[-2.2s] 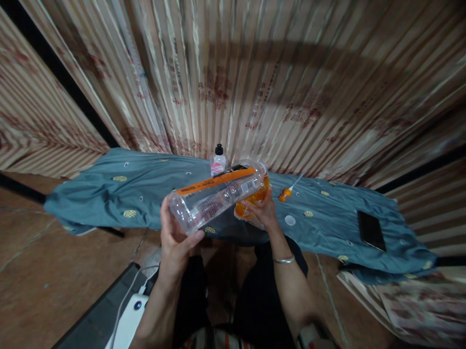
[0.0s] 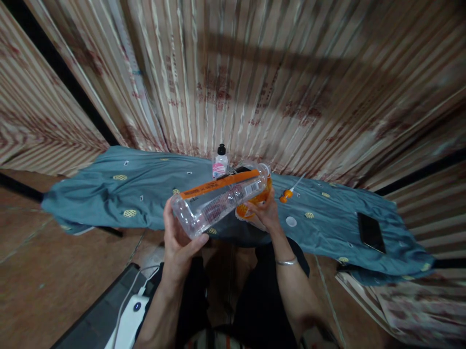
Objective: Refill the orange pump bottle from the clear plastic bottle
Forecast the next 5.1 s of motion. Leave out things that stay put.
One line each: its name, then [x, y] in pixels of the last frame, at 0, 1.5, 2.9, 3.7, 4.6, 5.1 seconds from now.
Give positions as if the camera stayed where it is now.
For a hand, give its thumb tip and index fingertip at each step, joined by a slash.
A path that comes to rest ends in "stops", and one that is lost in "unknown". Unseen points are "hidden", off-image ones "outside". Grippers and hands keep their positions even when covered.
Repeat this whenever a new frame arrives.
clear plastic bottle with orange label: [220, 200] [219, 199] [219, 201] [222, 203] [225, 203] [229, 207]
left hand: [207, 236]/[177, 195] [209, 232]/[176, 191] [206, 235]/[178, 197] [211, 234]/[185, 206] [211, 230]/[202, 211] [223, 242]/[211, 219]

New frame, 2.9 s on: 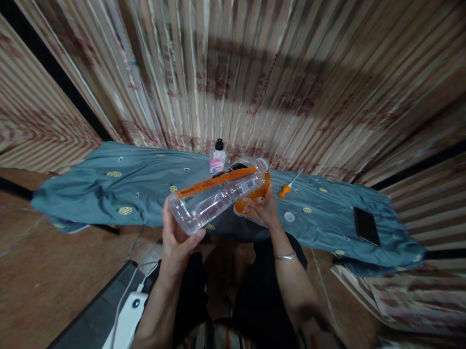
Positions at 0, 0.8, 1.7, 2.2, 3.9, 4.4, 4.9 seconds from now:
clear plastic bottle with orange label: [217, 196] [220, 198] [224, 198] [227, 202] [218, 178] [213, 183] [212, 183]
left hand: [205, 231]/[175, 193] [209, 229]/[183, 202] [209, 226]/[200, 207] [222, 238]/[210, 215] [221, 204]/[207, 188] [214, 207]/[197, 195] [260, 213]/[246, 185]

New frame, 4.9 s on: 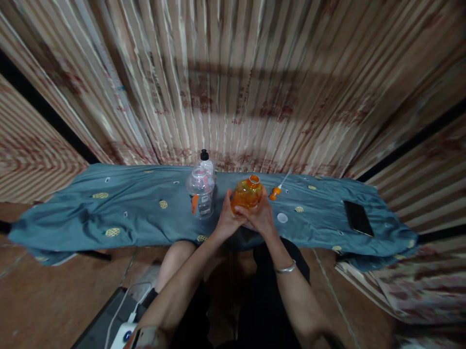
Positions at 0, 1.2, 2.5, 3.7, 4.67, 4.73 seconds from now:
orange pump head with tube: [276, 192] [276, 193] [364, 163] [258, 167] [262, 166] [262, 166]
left hand: [251, 218]/[235, 192] [249, 211]/[239, 194] [250, 209]/[242, 193] [249, 202]/[245, 195] [252, 210]/[243, 194] [252, 210]/[243, 194]
right hand: [235, 204]/[256, 183] [267, 183]/[273, 189] [371, 168]/[345, 165] [257, 169]/[253, 145] [251, 179]/[252, 172] [251, 180]/[252, 171]

